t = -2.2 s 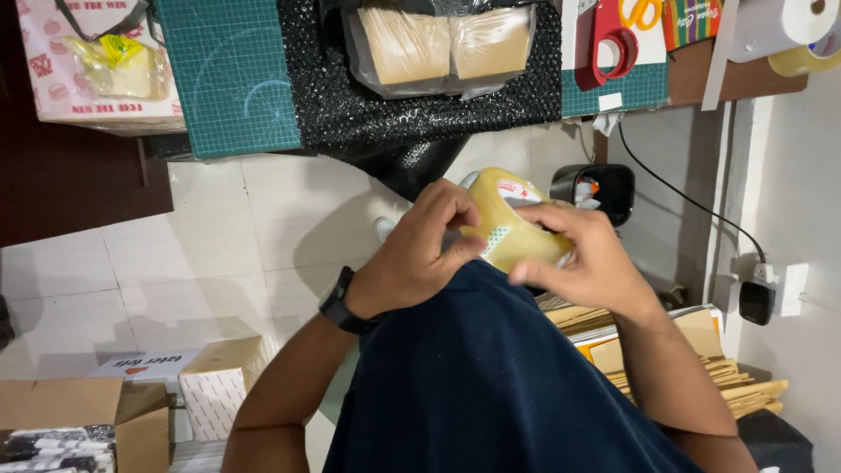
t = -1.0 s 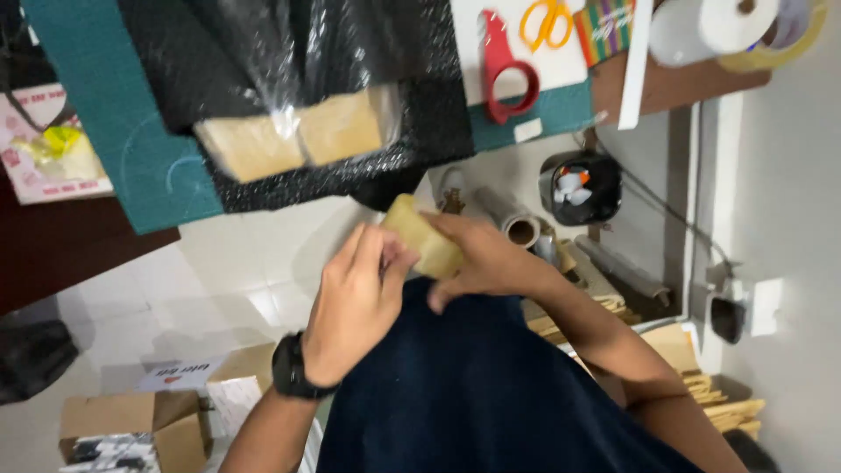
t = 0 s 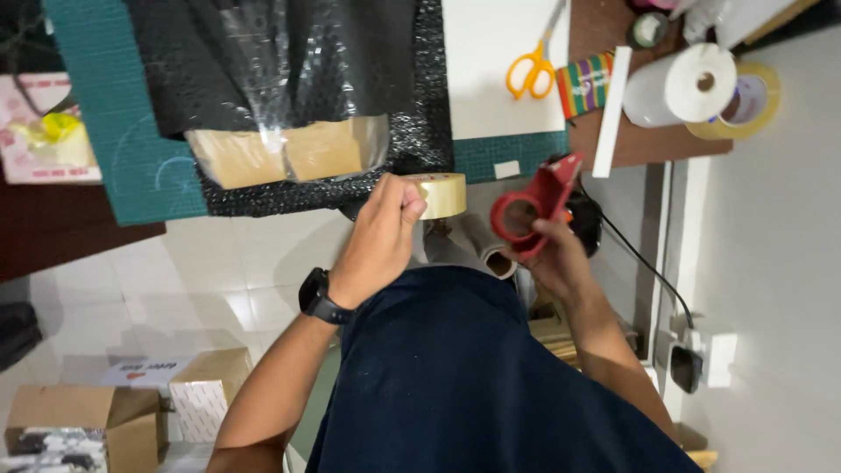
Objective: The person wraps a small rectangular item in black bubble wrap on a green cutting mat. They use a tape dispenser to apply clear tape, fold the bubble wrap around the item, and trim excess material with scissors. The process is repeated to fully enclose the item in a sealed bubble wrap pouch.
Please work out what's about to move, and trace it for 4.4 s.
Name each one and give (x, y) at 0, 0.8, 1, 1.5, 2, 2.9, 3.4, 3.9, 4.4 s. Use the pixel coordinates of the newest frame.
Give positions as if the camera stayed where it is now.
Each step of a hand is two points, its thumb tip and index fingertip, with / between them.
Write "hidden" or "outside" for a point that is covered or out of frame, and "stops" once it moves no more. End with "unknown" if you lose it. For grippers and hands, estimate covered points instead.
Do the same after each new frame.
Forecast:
clear packing tape roll: (431, 196) (450, 224) (440, 217) (452, 224) (479, 225) (485, 242) (564, 123) (542, 129) (542, 129)
red tape dispenser: (535, 208) (555, 287) (538, 296) (541, 307) (566, 261) (510, 271) (527, 135) (526, 144) (526, 144)
black bubble wrap sheet: (328, 192) (328, 192) (328, 192) (328, 192) (328, 192) (328, 192) (328, 192) (328, 192) (350, 200)
left hand: (423, 200)/(411, 209) (436, 228)/(427, 235) (433, 232)/(424, 239) (440, 234)/(432, 241) (464, 237)/(454, 240) (464, 200)/(459, 207) (487, 84)/(486, 89) (441, 162)/(448, 164) (290, 229)/(253, 220)
right hand: (538, 216)/(537, 201) (550, 299)/(574, 277) (526, 315)/(542, 295) (525, 330)/(531, 308) (537, 286)/(585, 268) (489, 297)/(530, 247) (524, 150)/(516, 139) (497, 214)/(495, 199) (457, 208)/(460, 212)

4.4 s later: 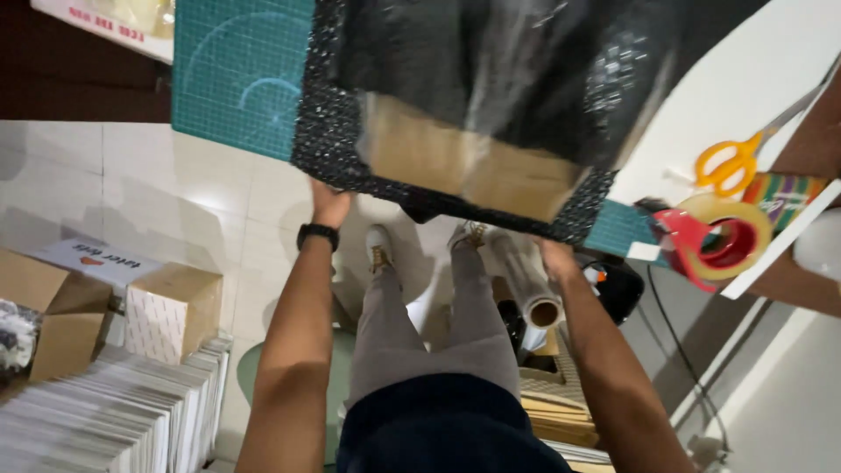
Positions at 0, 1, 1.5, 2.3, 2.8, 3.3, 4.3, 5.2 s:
orange-handled scissors: (746, 151) (746, 151) (746, 151) (746, 151) (746, 151) (746, 151) (780, 151) (837, 79)
black bubble wrap sheet: (447, 204) (359, 282) (324, 277) (517, 98) (521, 52) (468, 101) hidden outside
left hand: (351, 199)/(314, 172) (263, 271)/(271, 256) (238, 245)/(248, 207) outside outside outside (670, 152)/(735, 87) (657, 150)/(716, 90)
right hand: (536, 247)/(532, 250) (550, 313)/(565, 314) (568, 333)/(593, 326) (812, 100)/outside (749, 59)/(754, 76) outside/(824, 161) (767, 184)/(809, 123) (837, 92)/outside

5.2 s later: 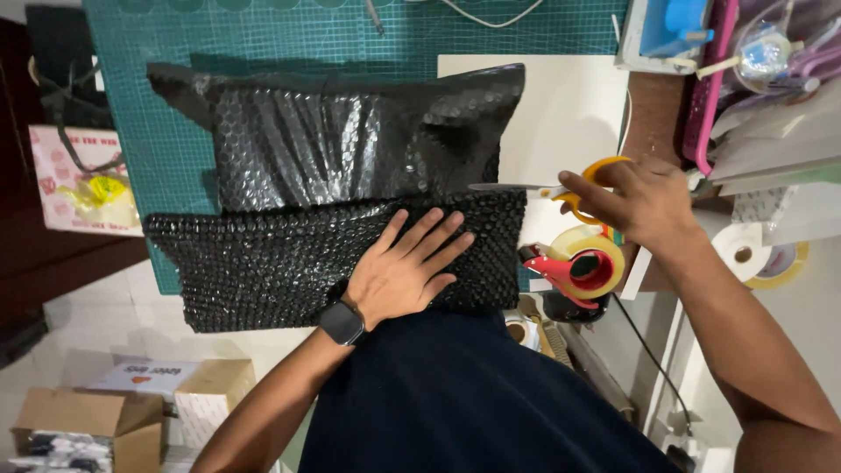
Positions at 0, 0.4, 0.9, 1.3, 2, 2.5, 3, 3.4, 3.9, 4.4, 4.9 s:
orange-handled scissors: (565, 192) (560, 181) (543, 194) (515, 192) (504, 189) (508, 192) (475, 198) (444, 201) (392, 204) (306, 215) outside
black bubble wrap sheet: (335, 265) (333, 263) (328, 263) (331, 266) (319, 263) (316, 261) (313, 262) (315, 260) (299, 263) (304, 263) (297, 265)
left hand: (457, 275)/(475, 234) (453, 273)/(467, 234) (457, 279)/(475, 240) (459, 283)/(479, 243) (464, 288)/(482, 244) (455, 279)/(466, 234) (458, 285)/(470, 237) (455, 285)/(471, 243) (444, 278)/(468, 246) (442, 275)/(464, 247) (421, 283)/(426, 274)
right hand: (575, 195)/(564, 176) (569, 185)/(559, 163) (559, 200)/(545, 179) (535, 196)/(514, 176) (527, 194)/(510, 168) (530, 203)/(513, 176) (503, 200)/(483, 179) (476, 196)/(453, 180) (432, 188)/(406, 180) (366, 199)/(325, 189) (118, 218)/(53, 207)

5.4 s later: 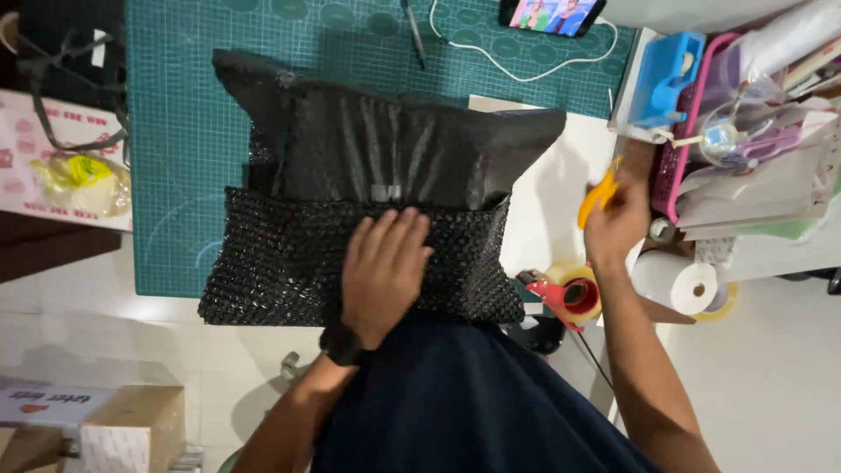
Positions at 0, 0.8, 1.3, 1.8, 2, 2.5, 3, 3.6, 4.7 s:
orange-handled scissors: (602, 192) (567, 195) stops
black bubble wrap sheet: (361, 260) (371, 269) (362, 266) (358, 257) (362, 257) (326, 184) (305, 154) (277, 164) (337, 183)
tan rectangular item in black wrap: (388, 158) (388, 158) (388, 158) (388, 158) (364, 154) (362, 185) (362, 188) (361, 181) (372, 191)
left hand: (430, 247)/(430, 223) (425, 325)/(424, 318) (293, 412)/(295, 403) (327, 304)/(333, 302) (350, 301)/(318, 285) (273, 95)/(233, 83) (329, 200)/(321, 149) (371, 216)/(354, 183) (359, 239)/(344, 207)
right hand: (589, 184)/(612, 172) (385, 244)/(392, 182) (387, 207)/(392, 199) (386, 213)/(395, 172) (387, 202)/(369, 88) (358, 270)/(423, 202) (390, 221)/(388, 199) (337, 162)/(308, 164) (509, 256)/(504, 241)

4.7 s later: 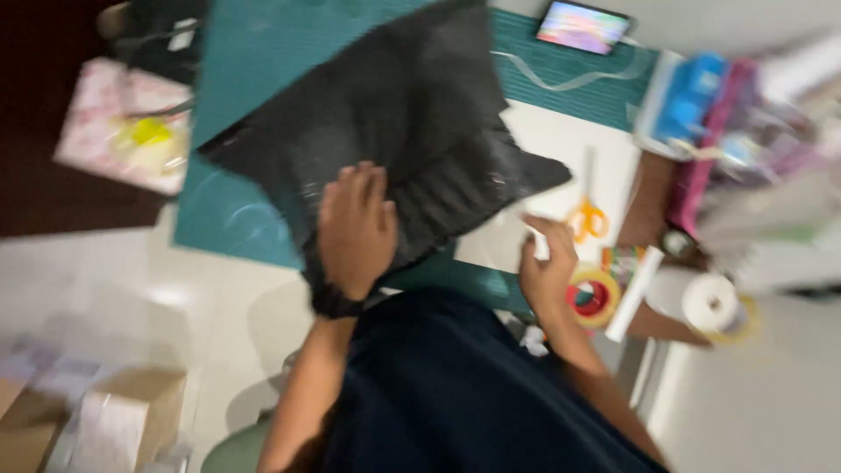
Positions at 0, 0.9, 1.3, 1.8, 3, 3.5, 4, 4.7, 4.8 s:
clear packing tape roll: (591, 297) (590, 291) (593, 296) (406, 174) hidden hidden (608, 276) (595, 283) (599, 283)
red tape dispenser: (583, 300) (567, 294) (577, 332) (402, 221) (369, 112) (407, 119) (587, 288) (568, 294) (571, 296)
black bubble wrap sheet: (381, 138) (389, 145) (394, 144) (366, 105) (328, 38) stops
strip of clear tape: hidden hidden hidden hidden (319, 28) (331, 11) (564, 209) hidden hidden
left hand: (390, 203)/(382, 170) (393, 200)/(390, 170) (385, 175)/(386, 154) (360, 146)/(386, 127) outside outside (559, 189)/(548, 188) (468, 258)/(479, 245) (468, 262)/(476, 243)
right hand: (528, 240)/(524, 223) (558, 312)/(572, 302) (574, 342)/(583, 351) (428, 226)/(414, 230) (391, 182)/(391, 96) (406, 187)/(429, 107) (562, 308)/(601, 290) (570, 312)/(575, 289) (573, 314)/(579, 290)

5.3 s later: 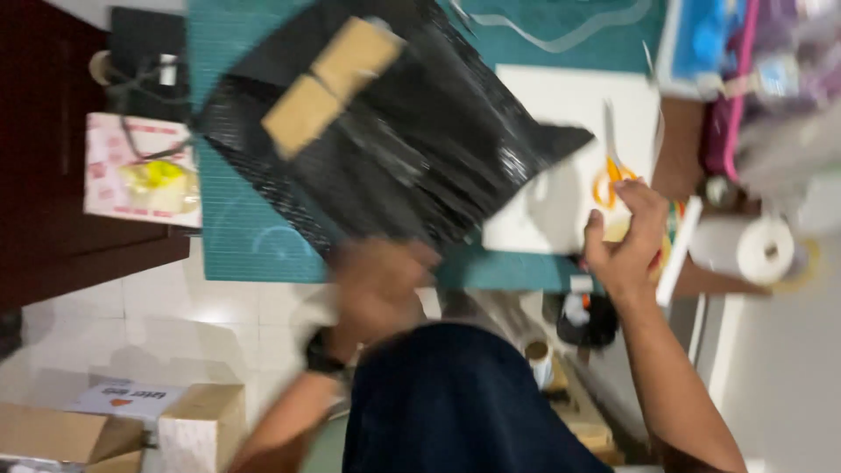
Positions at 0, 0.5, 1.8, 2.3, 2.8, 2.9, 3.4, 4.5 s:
clear packing tape roll: (618, 231) (618, 231) (618, 231) (618, 231) (618, 231) (618, 231) (643, 242) (634, 285)
red tape dispenser: (609, 268) (610, 269) (610, 269) (610, 269) (610, 269) (610, 269) (615, 258) (606, 244)
black bubble wrap sheet: (282, 66) (305, 50) (373, 129) (376, 140) (381, 151) (378, 157) (377, 151) (365, 157)
tan rectangular item in black wrap: (388, 138) (376, 147) (415, 197) (421, 205) (446, 180) stops
left hand: (425, 267)/(420, 261) (247, 46)/(246, 19) (361, 213)/(357, 193) (381, 207)/(365, 182) (432, 202)/(408, 172) (433, 202)/(408, 172) (431, 202)/(411, 175) (558, 274)/(565, 259)
right hand: (593, 214)/(611, 192) (312, 110)/(307, 98) (424, 154)/(407, 145) (425, 164)/(415, 157) (597, 184)/(586, 175) (619, 230)/(622, 222) (616, 274)/(629, 247) (620, 282)/(615, 231)

